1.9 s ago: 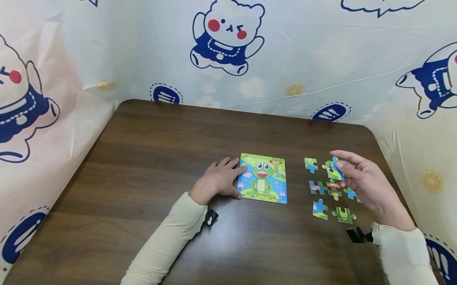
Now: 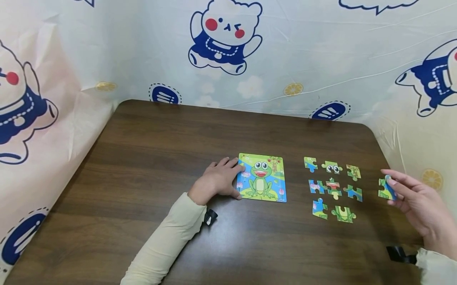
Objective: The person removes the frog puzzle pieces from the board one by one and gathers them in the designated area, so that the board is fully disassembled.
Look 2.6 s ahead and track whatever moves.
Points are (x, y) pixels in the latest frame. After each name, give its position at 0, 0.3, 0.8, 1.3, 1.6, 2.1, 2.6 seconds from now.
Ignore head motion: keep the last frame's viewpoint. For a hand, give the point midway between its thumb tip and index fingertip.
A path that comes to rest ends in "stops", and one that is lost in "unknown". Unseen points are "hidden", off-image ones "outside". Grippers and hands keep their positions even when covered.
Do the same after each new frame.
blue and green corner puzzle piece: (387, 188) (384, 193) (372, 208) (367, 211) stops
right hand: (380, 176) (376, 181) (363, 196) (355, 201) (359, 202) (363, 199) (304, 164)

